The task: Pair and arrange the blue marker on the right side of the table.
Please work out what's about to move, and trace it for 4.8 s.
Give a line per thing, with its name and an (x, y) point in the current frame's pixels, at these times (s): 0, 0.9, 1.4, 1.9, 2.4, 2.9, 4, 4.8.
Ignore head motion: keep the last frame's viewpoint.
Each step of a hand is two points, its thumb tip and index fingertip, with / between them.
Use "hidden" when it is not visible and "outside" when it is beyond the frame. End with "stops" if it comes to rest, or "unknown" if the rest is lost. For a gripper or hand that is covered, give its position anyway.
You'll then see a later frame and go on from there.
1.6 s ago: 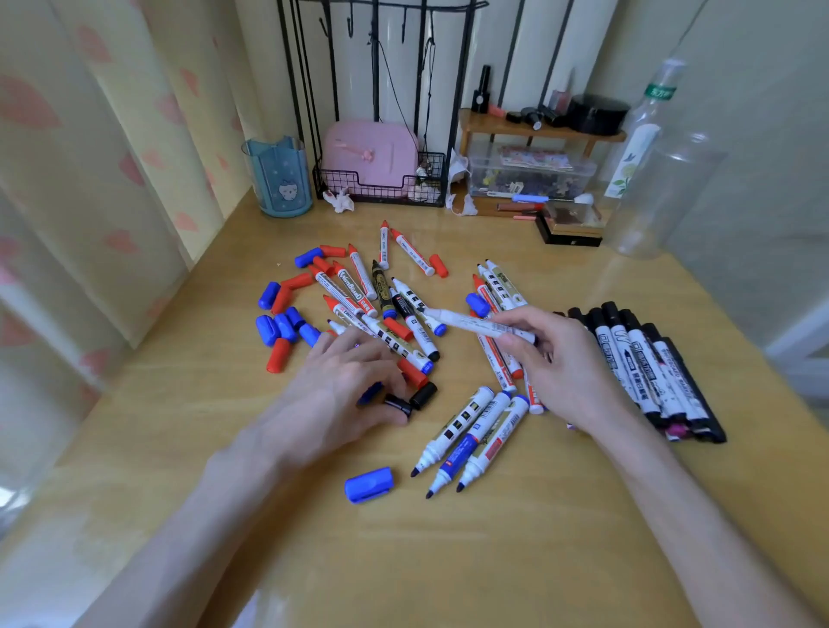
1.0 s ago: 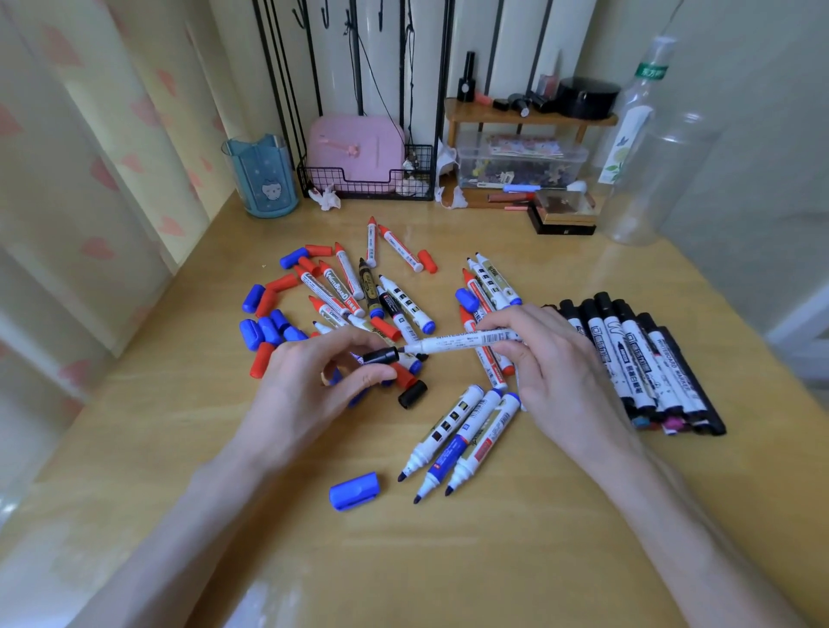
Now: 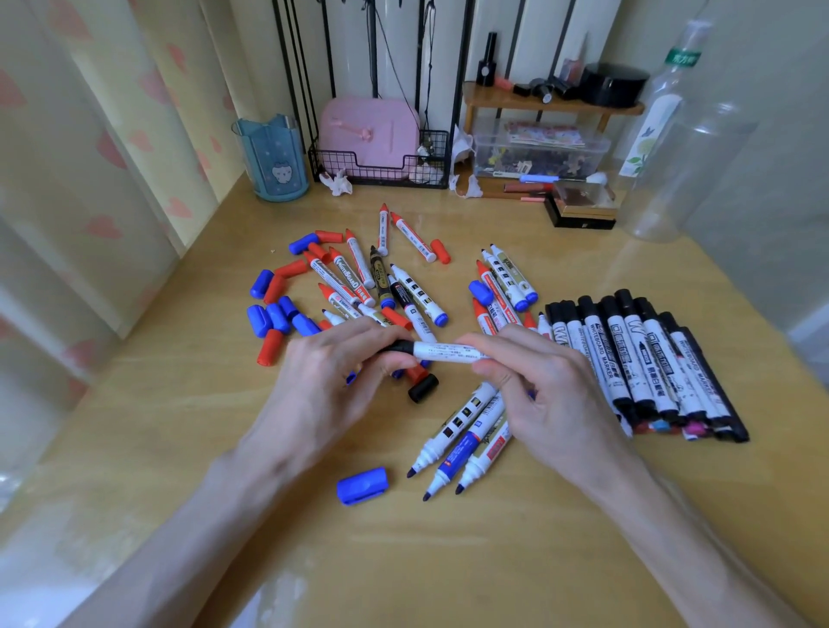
slim white marker with fine print: (456, 354) (487, 328) (482, 340) (460, 349) (457, 350) (491, 348) (614, 324) (598, 339)
black marker cap: (400, 347) (395, 401) stops
black marker cap: (424, 387) (427, 386) (414, 350) (401, 346) (400, 346) (455, 305) (601, 282) (588, 303)
left hand: (405, 349)/(406, 342) (431, 396)/(413, 385) (410, 359)/(398, 347) (403, 346)/(408, 340) (400, 342)/(403, 337) (450, 316)/(470, 278) (545, 378)/(561, 362) (527, 373)/(543, 367)
right hand: (496, 363)/(466, 338) (525, 335)/(505, 315) (536, 344)/(500, 317) (494, 350)/(471, 325) (506, 362)/(473, 334) (479, 350)/(501, 361) (604, 309)/(613, 307) (585, 326)/(598, 306)

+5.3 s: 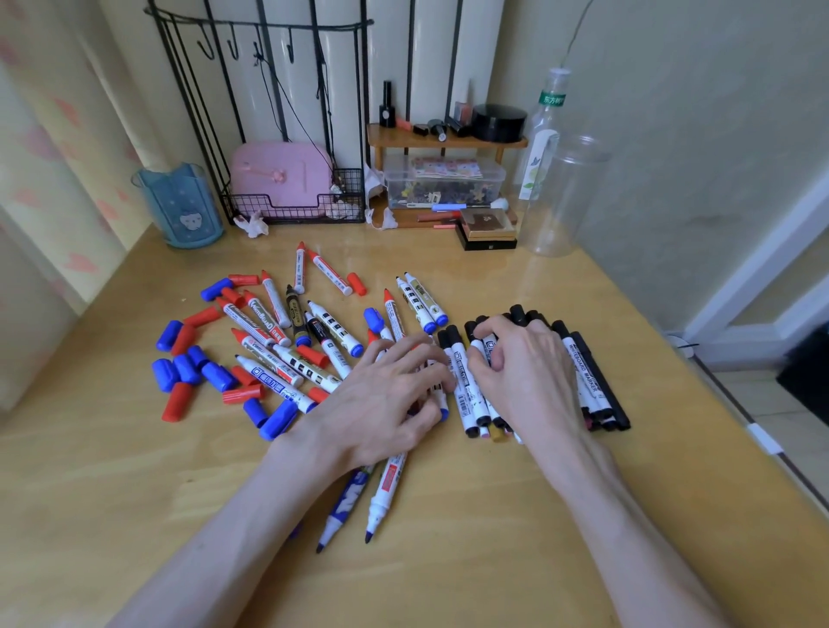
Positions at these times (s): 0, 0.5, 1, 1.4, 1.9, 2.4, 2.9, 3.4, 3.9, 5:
black marker cap: (308, 437) (308, 437) (308, 437) (308, 437) (314, 430) (289, 361) (293, 369) (313, 374) (304, 359) (459, 325)
white marker with black label: (329, 347) (329, 347) (329, 347) (329, 347) (322, 333) (373, 344) (367, 356) (369, 369) (369, 376) (470, 358)
left hand: (433, 394)/(448, 389) (353, 373)/(365, 373) (244, 357)/(257, 345) (232, 354)/(245, 342) (317, 436)/(312, 420) (287, 371)/(280, 364) (292, 380)/(287, 373) (305, 376)/(315, 368) (294, 362)/(308, 348) (363, 369)/(383, 346)
right hand: (471, 341)/(478, 325) (412, 346)/(413, 336) (311, 341)/(320, 314) (348, 332)/(343, 333) (325, 350)/(346, 352) (418, 339)/(393, 333) (426, 354)/(391, 337) (392, 369)/(371, 351) (361, 386)/(362, 371) (455, 347)/(467, 320)

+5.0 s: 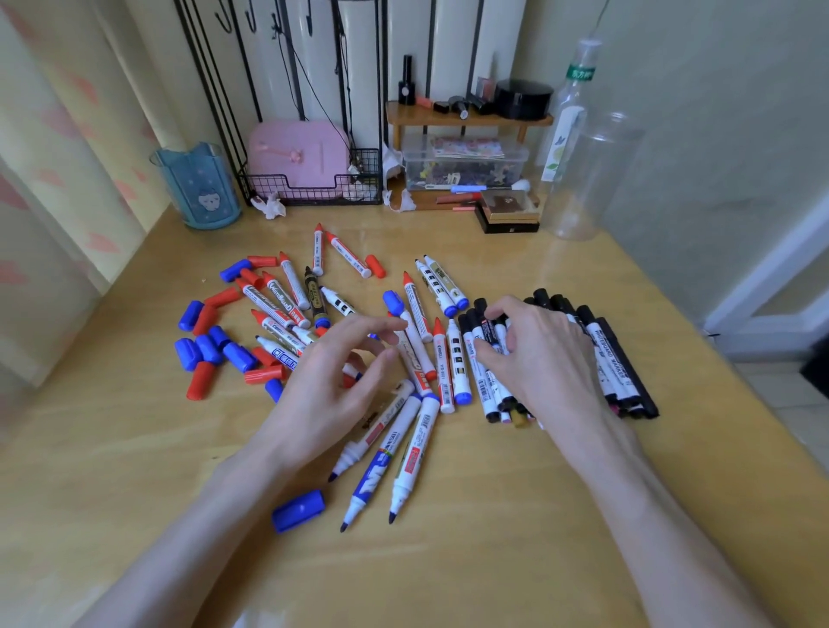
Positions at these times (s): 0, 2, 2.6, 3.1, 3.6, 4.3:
white marker with red and gold label: (413, 457) (400, 372) (402, 356) (396, 359) stops
wide blue marker cap: (298, 510) (294, 414) (319, 369) (317, 368) (327, 378) (324, 374)
left hand: (386, 351)/(406, 327) (302, 437)/(287, 418) (323, 387)/(326, 366) (322, 374)/(332, 356) (337, 379)/(347, 376) (335, 374)/(342, 368)
right hand: (478, 330)/(491, 303) (384, 385)/(377, 368) (395, 368)/(384, 342) (390, 371)/(380, 343) (389, 378)/(375, 344) (383, 371)/(375, 345)

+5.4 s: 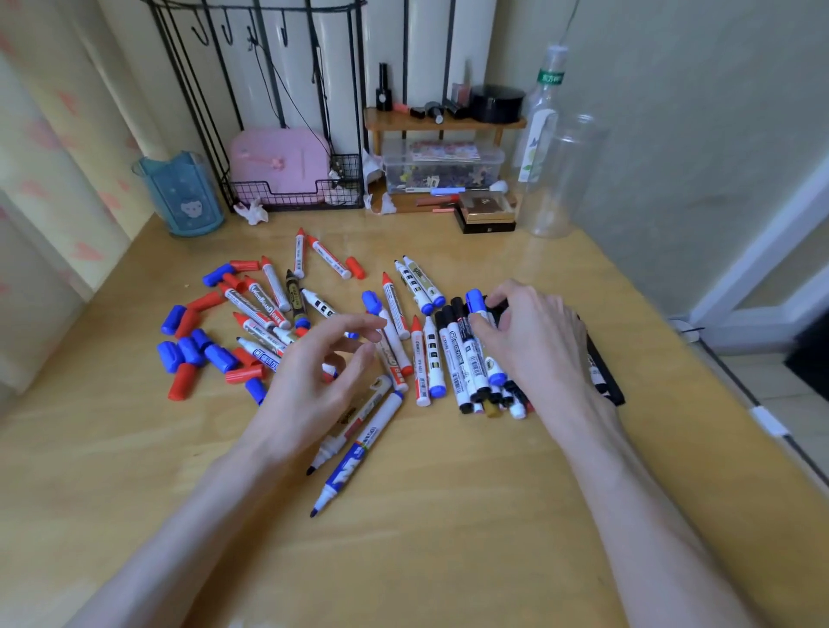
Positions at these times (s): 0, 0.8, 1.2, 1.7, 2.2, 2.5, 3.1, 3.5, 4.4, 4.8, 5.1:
white marker with gold label: (433, 357) (433, 357) (418, 345) (394, 314) (370, 336) (361, 347) (347, 358) (347, 359) (401, 360) (441, 372) hidden
blue marker cap: hidden (275, 398) (275, 398) (278, 396) (274, 363) (280, 364) (286, 367) (287, 367) (376, 322) (428, 332) (423, 331)
left hand: (367, 345)/(383, 327) (253, 353)/(270, 340) (250, 355)/(262, 348) (289, 403)/(270, 391) (290, 376)/(275, 361) (291, 378)/(284, 364) (299, 370)/(304, 358) (300, 373)/(306, 362) (301, 358)/(299, 323) (301, 357)/(303, 332) (287, 353)/(295, 335)
right hand: (474, 306)/(491, 294) (415, 355)/(446, 361) (409, 360)/(438, 371) (395, 333)/(417, 329) (400, 339)/(378, 326) (392, 349)/(371, 335) (375, 361)/(340, 335) (386, 362)/(340, 336) (375, 344)/(385, 322) (419, 346)/(436, 324) (402, 351)/(405, 348)

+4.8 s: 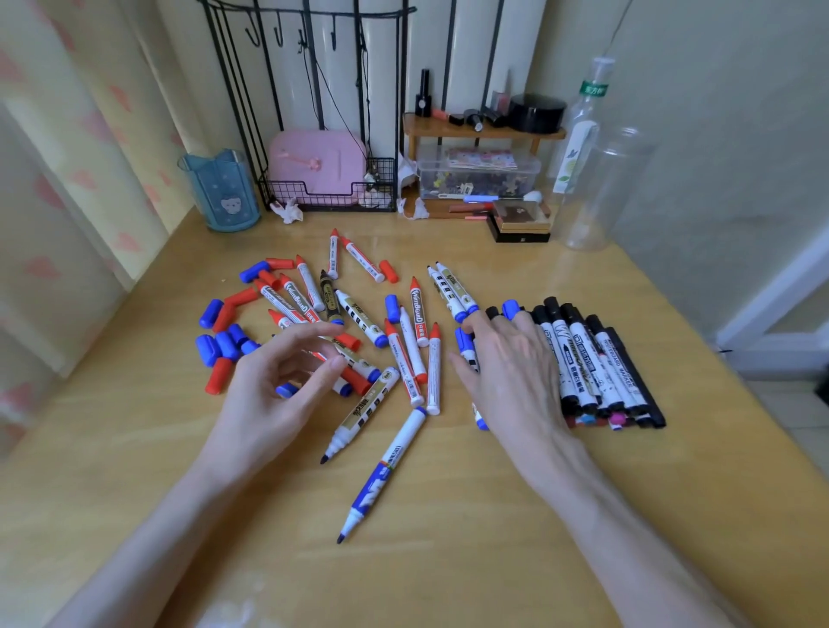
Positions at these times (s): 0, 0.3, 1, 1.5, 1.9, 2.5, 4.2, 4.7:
blue marker cap: (465, 341) (459, 340) (437, 340) stops
blue and white marker: (382, 474) (382, 474) (377, 399) (387, 368) (384, 369) (388, 374) hidden (498, 377)
slim blue marker cap: (286, 390) (286, 390) (286, 390) (296, 374) (314, 376) (339, 378) hidden (474, 330)
white marker with gold label: (360, 414) (360, 414) (360, 414) (360, 414) (360, 414) (360, 414) (360, 414) (373, 392)
left hand: (342, 359)/(345, 335) (328, 355)/(335, 337) (249, 350)/(246, 339) (311, 384)/(302, 375) (327, 385)/(322, 373) (345, 379)/(348, 367) (290, 342)/(297, 319) unknown
right hand: (453, 355)/(472, 334) (438, 359)/(441, 356) (378, 413)/(373, 399) (392, 373)/(390, 357) (397, 373)/(392, 356) (396, 374)/(385, 355) (381, 411)/(364, 380) unknown

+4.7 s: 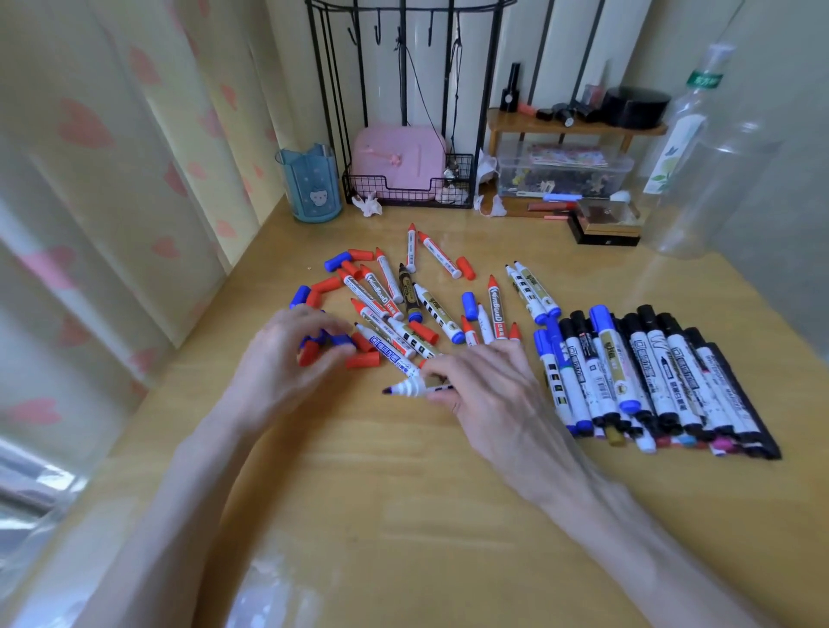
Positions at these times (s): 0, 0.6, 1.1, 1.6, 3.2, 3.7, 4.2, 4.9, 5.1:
white marker with gold label: (454, 388) (472, 362) (492, 345) (482, 353) (573, 342) (535, 370) (542, 379) (551, 392) (553, 395)
blue marker cap: (341, 342) (341, 342) (375, 335) (400, 355) (555, 309) (526, 335) hidden hidden hidden

